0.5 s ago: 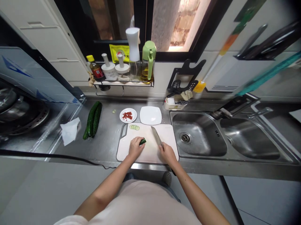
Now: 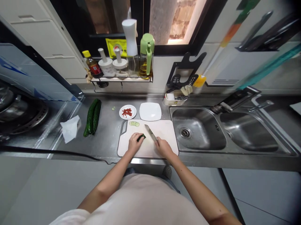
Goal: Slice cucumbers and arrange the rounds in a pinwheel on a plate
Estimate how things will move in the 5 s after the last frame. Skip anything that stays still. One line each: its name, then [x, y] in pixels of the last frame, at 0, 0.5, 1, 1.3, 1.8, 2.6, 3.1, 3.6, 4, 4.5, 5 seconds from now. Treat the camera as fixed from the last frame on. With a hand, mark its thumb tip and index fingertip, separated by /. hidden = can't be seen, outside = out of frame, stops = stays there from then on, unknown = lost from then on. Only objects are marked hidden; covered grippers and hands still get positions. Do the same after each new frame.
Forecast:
kitchen knife with black handle: [153, 136] [149, 139] [149, 139] [149, 138] [149, 139] [149, 140] [149, 140] [150, 141] [148, 139] [149, 141] [150, 141]
right hand: [156, 142]/[156, 141] [152, 144]/[151, 142] [152, 144]/[151, 142] [152, 144]/[151, 143] [153, 144]/[151, 143] [155, 149]/[153, 146] [155, 147]/[153, 145] [156, 149]/[154, 146] [155, 146]/[151, 144] [156, 148]/[153, 146] [156, 149]/[153, 146]

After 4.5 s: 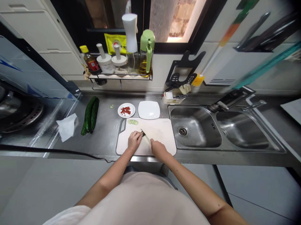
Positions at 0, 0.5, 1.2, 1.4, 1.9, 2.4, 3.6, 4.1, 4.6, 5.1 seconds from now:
left hand: [142, 135]/[143, 134] [142, 135]/[143, 134] [142, 135]/[143, 134] [142, 135]/[143, 134] [142, 135]/[143, 134] [142, 135]/[143, 134] [142, 135]/[143, 134] [142, 135]/[143, 134] [141, 135]/[143, 133] [139, 132]/[139, 129]
right hand: [155, 146]/[151, 143] [155, 147]/[152, 144] [154, 145]/[151, 142] [155, 146]/[151, 143] [153, 144]/[150, 141] [153, 144]/[150, 141] [154, 147]/[151, 145] [151, 143]/[148, 140] [156, 147]/[154, 146] [161, 143]/[158, 140]

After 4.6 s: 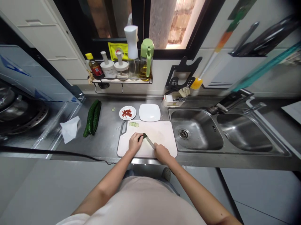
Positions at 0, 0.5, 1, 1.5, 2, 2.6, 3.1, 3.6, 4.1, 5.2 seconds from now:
kitchen knife with black handle: [151, 143] [154, 139] [155, 139] [156, 138] [157, 138] [158, 137] [158, 137] [158, 138] [157, 138] [151, 139]
thin cucumber slice: hidden [149, 136] [147, 135] [136, 128] [138, 125] stops
left hand: [142, 137]/[143, 135] [140, 134]/[140, 132] [149, 135]/[148, 132] [140, 127]/[139, 127] [137, 127]/[137, 125] [138, 126]/[139, 125] [136, 126]/[136, 124] [136, 129]/[135, 127] [139, 134]/[139, 133] [142, 137]/[144, 135]
right hand: [156, 149]/[155, 148] [161, 145]/[158, 142] [160, 141]/[157, 136] [164, 142]/[161, 138] [165, 142]/[162, 138] [165, 142]/[162, 139] [164, 142]/[162, 138] [163, 142]/[162, 138] [162, 142]/[161, 139] [154, 143]/[154, 143]

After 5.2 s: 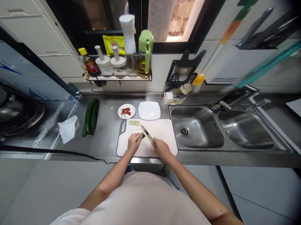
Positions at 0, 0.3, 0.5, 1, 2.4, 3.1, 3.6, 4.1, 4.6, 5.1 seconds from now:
right hand: [153, 142]/[153, 143] [152, 143]/[152, 143] [152, 143]/[152, 143] [154, 144]/[152, 142] [156, 147]/[151, 143] [157, 149]/[152, 145] [156, 149]/[153, 146] [155, 148]/[151, 144] stops

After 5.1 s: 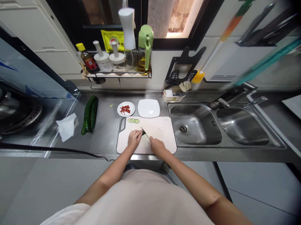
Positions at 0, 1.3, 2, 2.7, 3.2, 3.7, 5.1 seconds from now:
kitchen knife with black handle: [148, 136] [148, 137] [145, 133] [148, 136] [145, 132] [149, 139] [154, 136]
right hand: [154, 144]/[151, 141] [154, 146]/[151, 143] [150, 140]/[148, 137] [154, 144]/[151, 141] [151, 141]/[148, 137] [155, 147]/[152, 143] [163, 142]/[158, 136]

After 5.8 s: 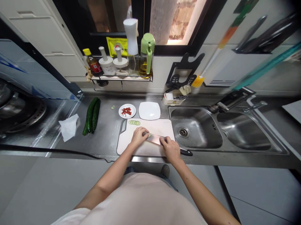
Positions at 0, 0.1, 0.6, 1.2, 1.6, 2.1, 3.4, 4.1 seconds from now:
thin cucumber slice: [149, 134] [149, 134] [140, 124] stops
left hand: [148, 133]/[149, 133] [147, 132]/[148, 132] [140, 124]/[140, 123] [139, 125]/[139, 123] [138, 124]/[139, 124] [138, 124]/[140, 123] [138, 133]/[138, 132] [142, 136]/[143, 133]
right hand: [164, 143]/[160, 138] [164, 143]/[161, 138] [167, 145]/[164, 139] [166, 145]/[163, 141] [164, 143]/[162, 140] [164, 143]/[162, 140] [163, 142]/[162, 143] [155, 142]/[155, 142]

